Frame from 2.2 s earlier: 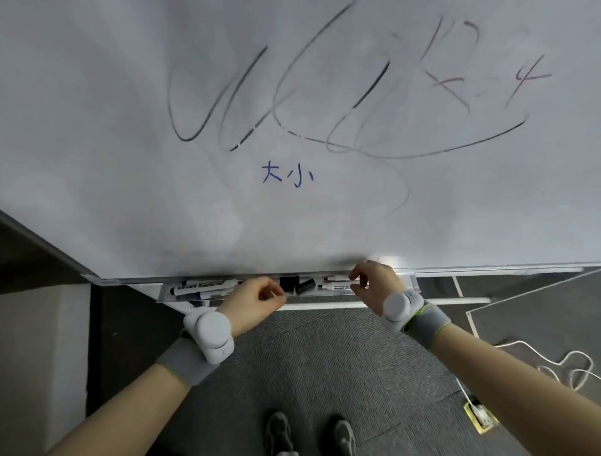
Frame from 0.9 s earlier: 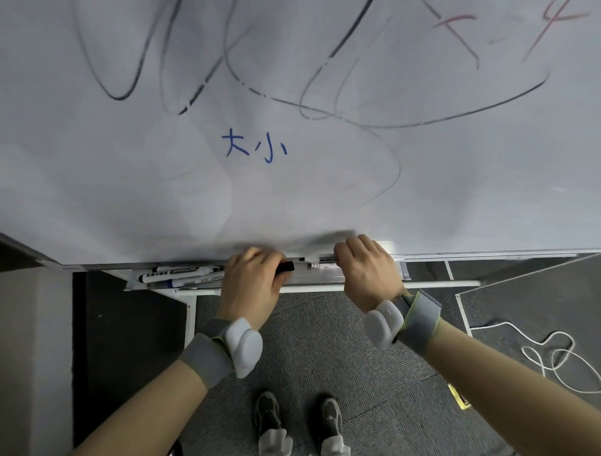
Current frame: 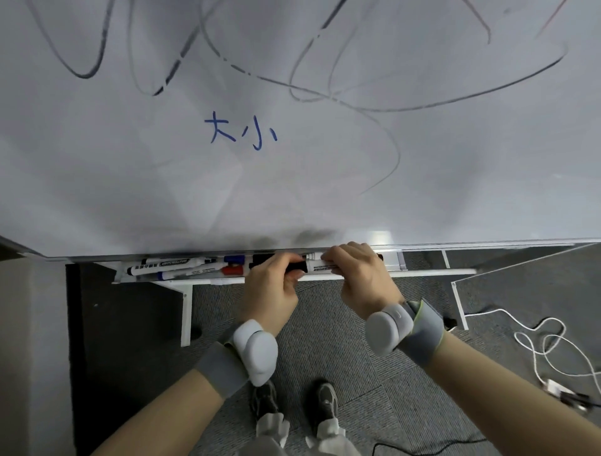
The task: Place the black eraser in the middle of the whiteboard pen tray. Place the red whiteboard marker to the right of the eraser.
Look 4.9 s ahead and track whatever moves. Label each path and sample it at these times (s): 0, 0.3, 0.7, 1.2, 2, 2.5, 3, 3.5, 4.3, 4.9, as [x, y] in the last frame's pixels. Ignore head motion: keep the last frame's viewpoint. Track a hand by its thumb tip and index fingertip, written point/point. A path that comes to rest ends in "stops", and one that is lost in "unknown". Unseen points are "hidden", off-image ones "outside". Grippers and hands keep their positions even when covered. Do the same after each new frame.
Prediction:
black whiteboard marker with fine-print label: [336, 263] [339, 266] [334, 264] [348, 268] [346, 265] [347, 256] stops
red whiteboard marker: [330, 256] [330, 256] [330, 256] [330, 256] [330, 256] [329, 264] [316, 265] [303, 269] [317, 282] [342, 268]
black marker cap: [296, 266] [310, 267] [301, 266] [321, 268] [320, 265] [315, 254] [310, 256] stops
red marker cap: [232, 270] [232, 270] [232, 270] [232, 270] [232, 270] [232, 270] [233, 270] [252, 273] [287, 283] [305, 269]
left hand: [291, 273]/[301, 261] [317, 268]/[316, 254] [307, 270]/[310, 254] [312, 269]/[310, 246] [284, 270]/[289, 262] [297, 266]/[294, 263] [228, 288]/[227, 276] [246, 285]/[245, 272] [290, 282]/[288, 271] [203, 279]/[192, 267]
right hand: [351, 276]/[328, 263] [357, 271]/[342, 262] [352, 268]/[336, 260] [365, 276]/[353, 264] [360, 272]/[349, 257] [330, 262]/[327, 254] [313, 269]/[311, 264] [298, 272]/[294, 269] [317, 286]/[312, 273] [311, 268]/[312, 258]

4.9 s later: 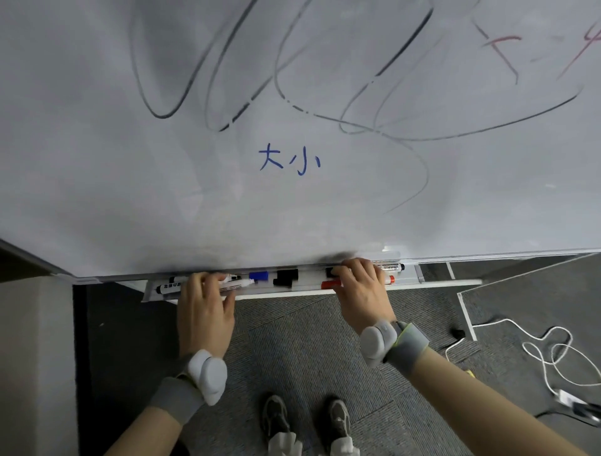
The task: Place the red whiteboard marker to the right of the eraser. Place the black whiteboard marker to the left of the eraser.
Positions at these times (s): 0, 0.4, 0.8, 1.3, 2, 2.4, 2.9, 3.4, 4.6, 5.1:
black whiteboard marker with bold black label: [193, 284] [196, 282] [198, 282] [220, 276] [228, 279] [233, 283] [238, 286] [266, 298] [296, 272] [279, 274]
black marker cap: [287, 275] [287, 275] [286, 275] [291, 272] [304, 278] [315, 279] [318, 281] [316, 297] [325, 270] [310, 273]
black marker cap: [283, 283] [283, 283] [283, 283] [283, 283] [283, 283] [283, 283] [283, 283] [283, 283] [228, 283] [217, 290]
left hand: [231, 296]/[221, 285] [196, 297]/[194, 284] [200, 288]/[200, 280] [224, 276]/[225, 268] [243, 281]/[243, 272] [252, 287]/[252, 277] [256, 290]/[259, 279] [258, 309]/[272, 294] [223, 289]/[223, 281] [215, 302]/[214, 290]
right hand: [335, 283]/[336, 273] [292, 288]/[291, 280] [301, 281]/[296, 274] [296, 278]/[298, 275] [301, 284]/[300, 275] [311, 282]/[302, 265] [314, 284]/[307, 273] [312, 298]/[304, 291] [333, 274]/[328, 276] [322, 285]/[316, 272]

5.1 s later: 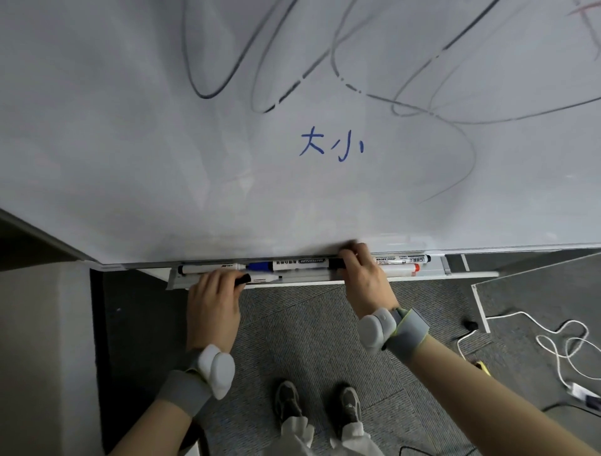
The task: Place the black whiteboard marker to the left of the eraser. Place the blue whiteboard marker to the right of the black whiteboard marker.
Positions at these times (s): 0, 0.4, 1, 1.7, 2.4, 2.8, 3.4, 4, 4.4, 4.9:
black whiteboard marker with plain white barrel: [211, 268] [211, 268] [211, 269] [241, 264] [259, 277] [261, 291] [310, 264] [303, 264] [245, 271] [223, 268]
blue whiteboard marker: [251, 279] [251, 279] [251, 279] [251, 279] [251, 279] [251, 279] [244, 273] [245, 274] [211, 275] [239, 283]
black marker cap: [242, 279] [289, 282] [317, 273] [294, 263] [299, 275] [292, 288] [345, 265] [334, 265] [270, 271] hidden
left hand: [240, 291]/[239, 279] [288, 289]/[284, 280] [192, 286]/[196, 271] [212, 283]/[221, 263] [261, 283]/[262, 266] [261, 296]/[264, 285] [243, 283]/[244, 270] [249, 273]/[242, 272] [217, 272]/[213, 266] [255, 277]/[249, 269]
right hand: [348, 276]/[342, 263] [282, 286]/[278, 274] [310, 274]/[313, 272] [301, 267]/[293, 261] [298, 278]/[300, 275] [295, 289]/[293, 290] [346, 266]/[345, 266] [336, 269]/[336, 267] [266, 269]/[270, 270] [261, 276]/[260, 268]

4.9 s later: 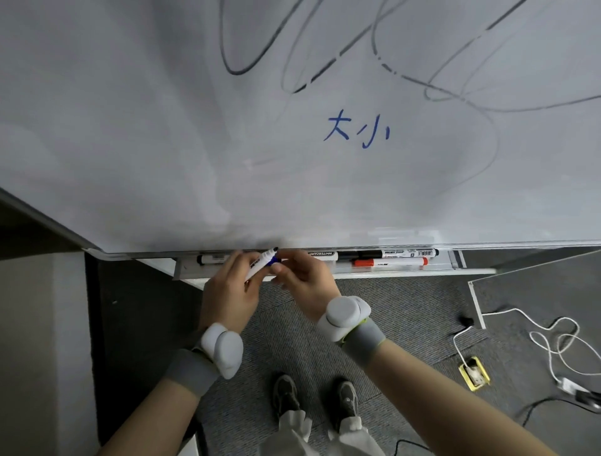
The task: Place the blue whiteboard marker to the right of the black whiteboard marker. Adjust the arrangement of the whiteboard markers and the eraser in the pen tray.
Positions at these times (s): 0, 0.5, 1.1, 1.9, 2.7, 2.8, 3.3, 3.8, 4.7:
blue whiteboard marker: [251, 272] [274, 270] [294, 294] [316, 277] [327, 264] stops
red marker cap: [362, 263] [362, 263] [362, 263] [362, 263] [376, 264] stops
blue marker cap: [274, 262] [328, 257] [327, 288] [346, 272] [355, 263] stops
left hand: [267, 266]/[260, 258] [288, 268]/[282, 260] [304, 295]/[296, 285] [319, 283]/[320, 269] [328, 270]/[326, 257] [329, 268]/[326, 254] [324, 266]/[331, 251] stops
right hand: [272, 265]/[271, 257] [321, 260]/[320, 253] [319, 292]/[320, 281] [364, 268]/[368, 261] [382, 266]/[384, 257] [383, 266]/[386, 249] [380, 265]/[379, 251] stops

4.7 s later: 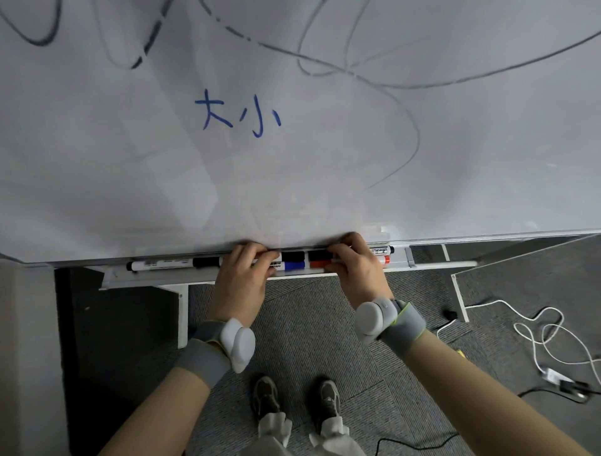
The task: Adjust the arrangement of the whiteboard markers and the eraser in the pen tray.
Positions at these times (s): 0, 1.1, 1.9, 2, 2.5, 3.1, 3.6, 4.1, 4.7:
black whiteboard marker with plain white barrel: [167, 264] [167, 264] [167, 265] [167, 264] [153, 268] stops
red marker cap: [319, 264] [321, 266] [315, 268] [314, 269] [308, 271] stops
black marker cap: [206, 261] [206, 261] [206, 263] [205, 262] [191, 268] [190, 266] stops
left hand: [269, 270]/[273, 254] [271, 271]/[270, 254] [187, 275]/[192, 262] [190, 276]/[194, 261] [181, 273]/[185, 265] [206, 267]/[206, 259] [256, 270]/[251, 254] [249, 271]/[251, 254] [247, 269]/[247, 255]
right hand: [332, 267]/[329, 253] [328, 265]/[332, 247] [309, 262]/[311, 244] [304, 261]/[303, 246] [274, 273]/[272, 267] [274, 300]/[265, 273] [284, 304]/[275, 274] [280, 304]/[270, 276] [310, 292]/[301, 257]

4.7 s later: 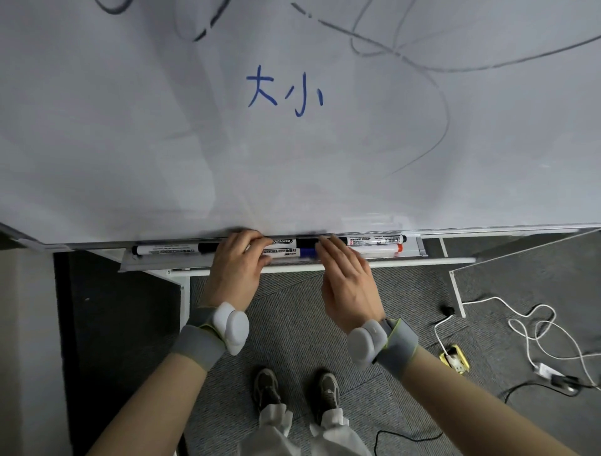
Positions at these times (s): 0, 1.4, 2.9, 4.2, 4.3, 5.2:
left hand: [264, 255]/[265, 241] [261, 258]/[265, 241] [223, 249]/[221, 241] [248, 253]/[240, 239] [247, 251]/[239, 239] [257, 244]/[253, 237]
right hand: [328, 276]/[318, 243] [351, 277]/[345, 243] [345, 276]/[339, 240] [344, 276]/[337, 243] [344, 276]/[338, 242] [358, 269]/[348, 229]

